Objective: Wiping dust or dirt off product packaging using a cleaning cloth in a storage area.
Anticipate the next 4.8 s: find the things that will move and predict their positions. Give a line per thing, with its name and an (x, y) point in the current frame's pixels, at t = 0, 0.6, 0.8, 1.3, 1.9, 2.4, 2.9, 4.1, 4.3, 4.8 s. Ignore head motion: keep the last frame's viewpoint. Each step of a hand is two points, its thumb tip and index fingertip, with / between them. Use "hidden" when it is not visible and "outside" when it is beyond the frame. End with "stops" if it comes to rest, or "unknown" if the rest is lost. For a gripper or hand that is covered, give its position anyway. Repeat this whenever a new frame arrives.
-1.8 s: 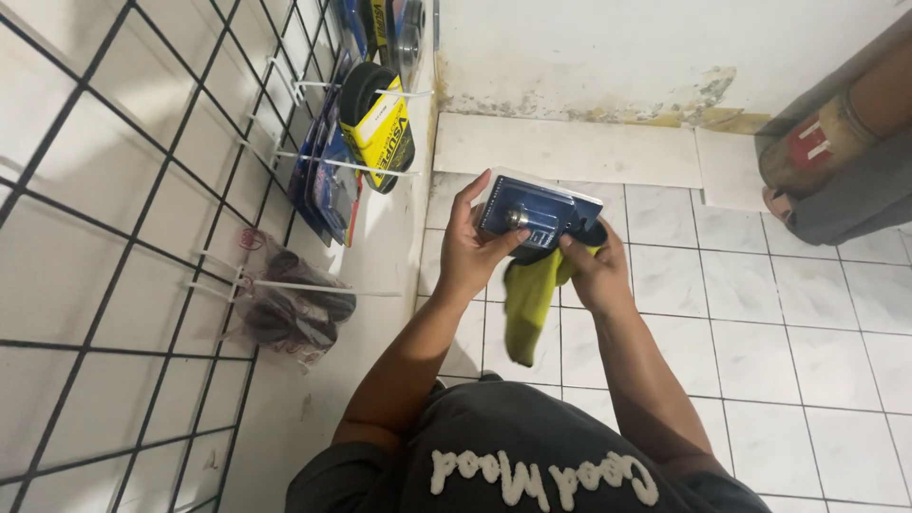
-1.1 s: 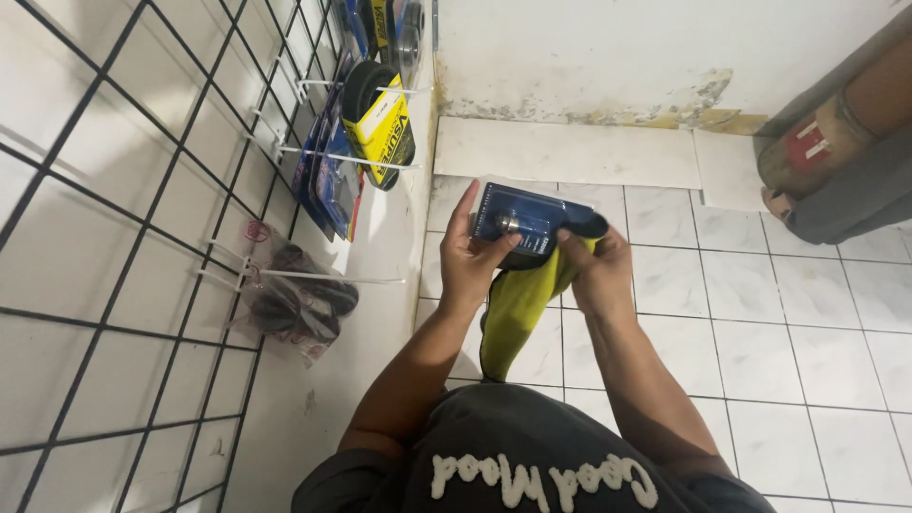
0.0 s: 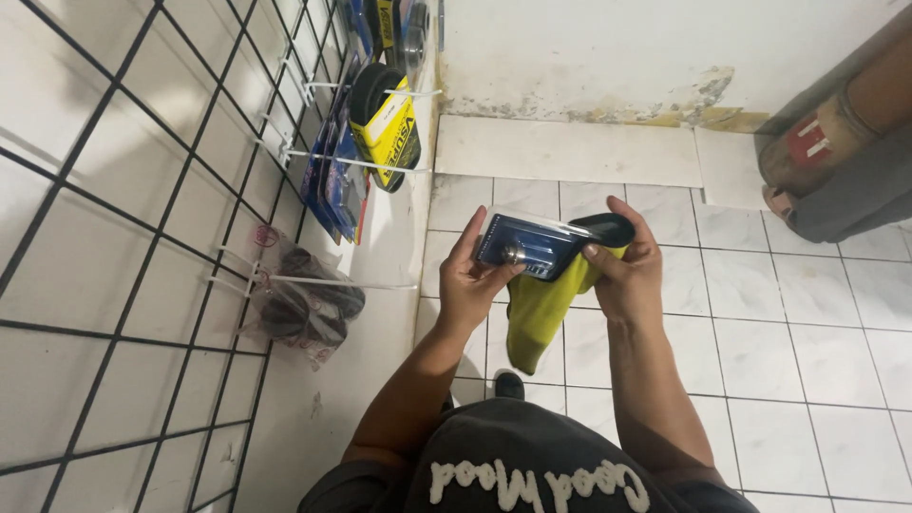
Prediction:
blue light bulb blister pack: (530, 244) (521, 231) (526, 225) (530, 216) (520, 210) (519, 215) (508, 202) (510, 202) stops
yellow-green and gray cleaning cloth: (549, 296) (536, 301) (527, 295) (524, 292) (520, 281) (539, 293) (518, 282) (517, 296) (527, 295) (545, 276)
left hand: (521, 268)/(476, 208) (516, 252)/(467, 194) (514, 247)/(465, 190) (519, 234)/(458, 190) (523, 237)/(487, 199) (514, 235)/(491, 208) (502, 220)/(477, 198) (506, 222)/(474, 201) (514, 226)/(484, 209) (510, 229)/(468, 186)
right hand: (585, 249)/(617, 200) (574, 234)/(585, 203) (548, 250)/(554, 233) (531, 247)/(550, 227) (531, 251)/(539, 244) (567, 228)/(579, 215) (534, 256)/(542, 250) (533, 253)/(542, 248) (554, 245)/(559, 244) (576, 233)/(576, 236)

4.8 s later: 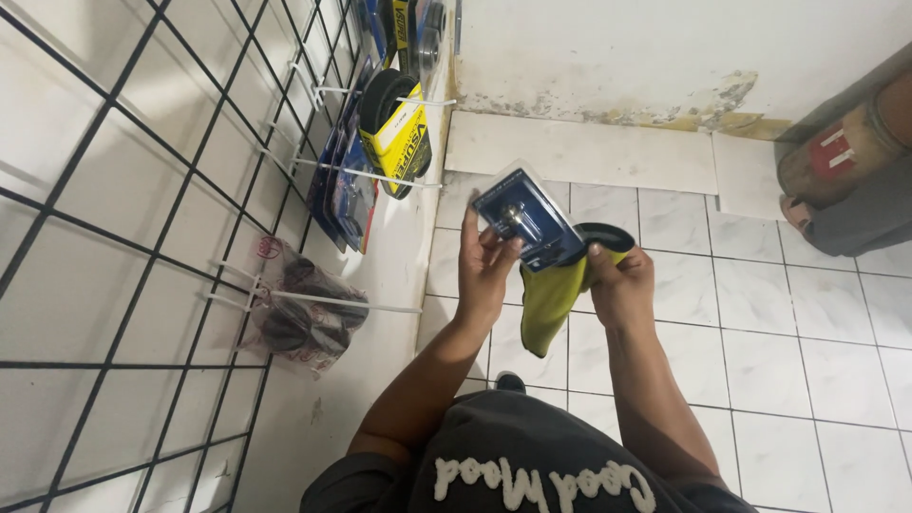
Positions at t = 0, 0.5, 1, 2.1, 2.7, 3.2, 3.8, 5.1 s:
blue light bulb blister pack: (527, 218) (543, 232) (558, 253) (555, 233) (541, 235) (547, 239) (549, 255) (546, 260)
yellow-green and gray cleaning cloth: (556, 289) (540, 317) (566, 306) (548, 298) (543, 305) (538, 313) (553, 306) (552, 311)
left hand: (522, 241)/(480, 194) (530, 242)/(506, 188) (539, 260)/(529, 206) (539, 240)/(526, 185) (524, 241)/(505, 193) (529, 246)/(514, 194) (528, 260)/(520, 208) (527, 266)/(520, 215)
right hand: (589, 247)/(589, 249) (569, 260)/(567, 265) (611, 225)/(599, 234) (587, 235)/(582, 234) (561, 244)/(559, 250) (573, 257)/(571, 255) (590, 241)/(583, 240) (586, 251)/(578, 253)

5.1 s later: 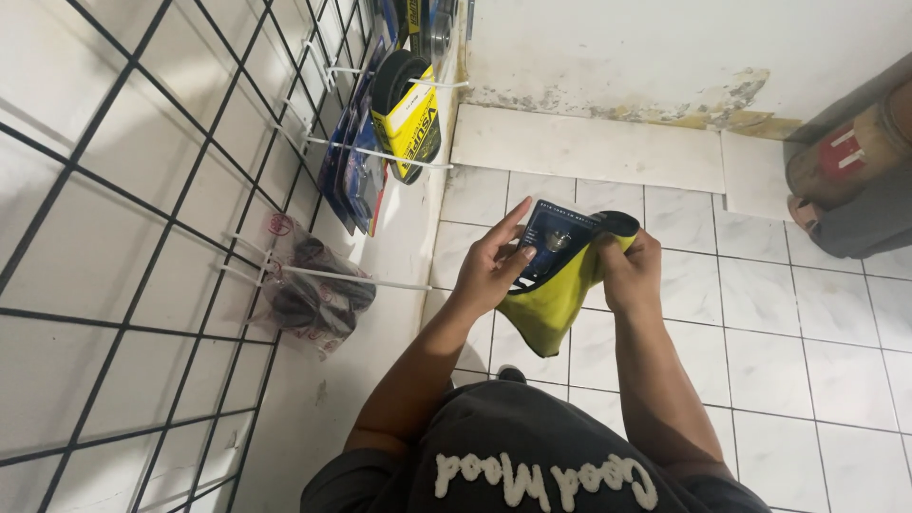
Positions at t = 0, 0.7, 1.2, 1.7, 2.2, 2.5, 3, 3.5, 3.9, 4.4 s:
blue light bulb blister pack: (553, 245) (544, 234) (549, 257) (545, 254) (535, 240) (530, 240) (538, 248) (517, 220) (543, 240) (546, 253)
yellow-green and gray cleaning cloth: (557, 296) (537, 305) (551, 305) (552, 311) (534, 315) (525, 316) (546, 309) (514, 308) (545, 302) (553, 304)
left hand: (534, 251)/(529, 199) (523, 239)/(511, 189) (528, 262)/(525, 210) (526, 261)/(518, 210) (515, 247)/(496, 197) (511, 242)/(494, 193) (517, 254)/(508, 202) (498, 231)/(476, 185) (522, 245)/(512, 195) (523, 253)/(526, 205)
right hand: (593, 238)/(585, 239) (560, 277)/(557, 265) (584, 258)/(579, 248) (583, 253)/(580, 251) (554, 287)/(549, 273) (552, 281)/(549, 281) (582, 240)/(580, 253) (539, 278)/(539, 273) (567, 262)/(568, 266) (592, 244)/(585, 261)

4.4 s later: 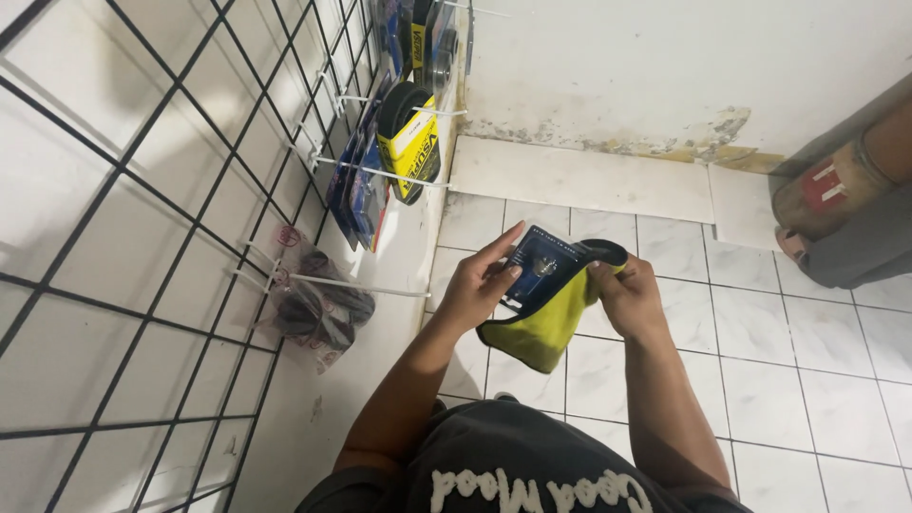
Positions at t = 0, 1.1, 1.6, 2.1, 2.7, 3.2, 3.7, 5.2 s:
blue light bulb blister pack: (542, 269) (526, 226) (521, 225) (517, 232) stops
yellow-green and gray cleaning cloth: (549, 319) (522, 310) (534, 307) (534, 313) (537, 297) (527, 310) (540, 304) (534, 312)
left hand: (520, 269)/(521, 224) (534, 242)/(501, 222) (531, 238)/(495, 222) (533, 249)/(498, 227) (530, 248)/(496, 225) (532, 249)/(498, 225) (532, 254)/(495, 225) (511, 240)/(484, 230)
right hand: (585, 261)/(579, 278) (538, 281)/(546, 269) (563, 268)/(562, 260) (573, 264)/(574, 258) (576, 257)/(569, 260) (540, 279)/(546, 263) (574, 259)/(563, 262) (551, 272)/(550, 273)

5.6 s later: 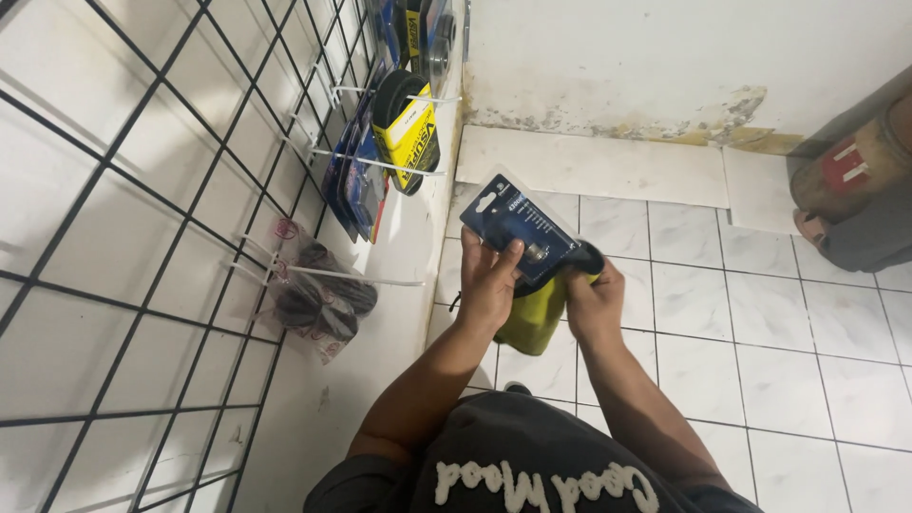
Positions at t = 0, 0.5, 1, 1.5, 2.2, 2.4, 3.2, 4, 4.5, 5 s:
blue light bulb blister pack: (519, 228) (516, 229) (553, 204) (551, 211) (514, 197) (513, 192) (516, 200) (542, 233) (539, 232) (543, 211)
yellow-green and gray cleaning cloth: (539, 306) (543, 309) (539, 304) (550, 311) (501, 304) (507, 301) (517, 308) (541, 305) (537, 314) (542, 283)
left hand: (521, 242)/(489, 225) (524, 245)/(489, 220) (549, 248)/(496, 200) (539, 248)/(497, 188) (501, 246)/(464, 185) (500, 241)/(463, 183) (494, 245)/(468, 182) (513, 270)/(500, 205) (503, 264)/(490, 207) (514, 272)/(497, 208)
right hand: (560, 266)/(558, 267) (571, 253)/(564, 269) (557, 264)/(562, 258) (578, 262)/(578, 261) (539, 247)/(537, 243) (523, 250)/(529, 245) (542, 257)/(541, 254) (579, 260)/(576, 239) (572, 252)/(551, 255) (551, 228)/(564, 215)

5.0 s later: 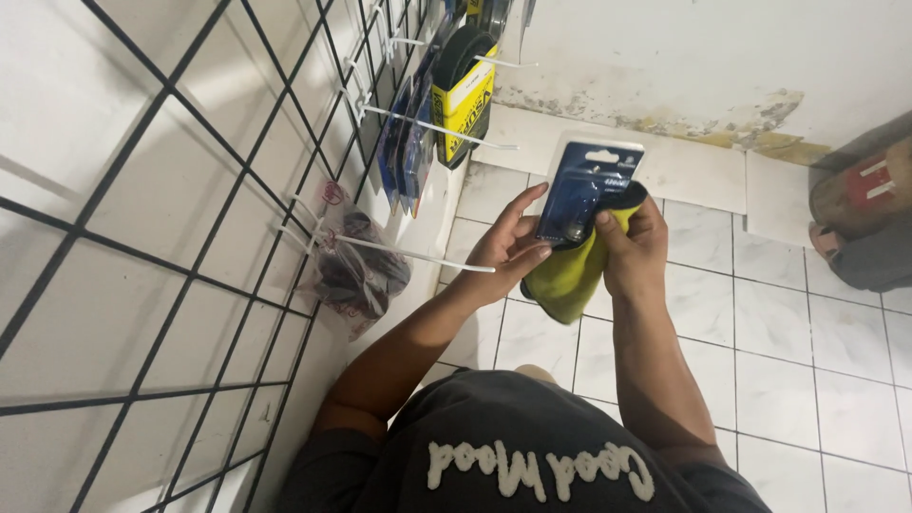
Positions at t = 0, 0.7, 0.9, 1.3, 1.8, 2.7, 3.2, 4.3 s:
blue light bulb blister pack: (587, 192) (589, 202) (594, 207) (576, 205) (572, 211) (623, 197) (672, 189) (560, 221)
yellow-green and gray cleaning cloth: (574, 266) (559, 287) (561, 277) (546, 284) (548, 278) (578, 285) (581, 272) (534, 263)
left hand: (549, 252)/(539, 184) (538, 254)/(542, 199) (543, 261)/(547, 204) (548, 254)/(534, 203) (558, 252)/(548, 232) (572, 293)/(570, 219) (540, 265)/(561, 240) (535, 243)/(529, 230)
right hand: (592, 211)/(607, 199) (560, 223)/(614, 184) (569, 218)/(611, 199) (587, 213)/(589, 208) (582, 227)/(582, 215) (655, 206)/(637, 210) (695, 205)/(686, 208) (537, 257)/(544, 238)

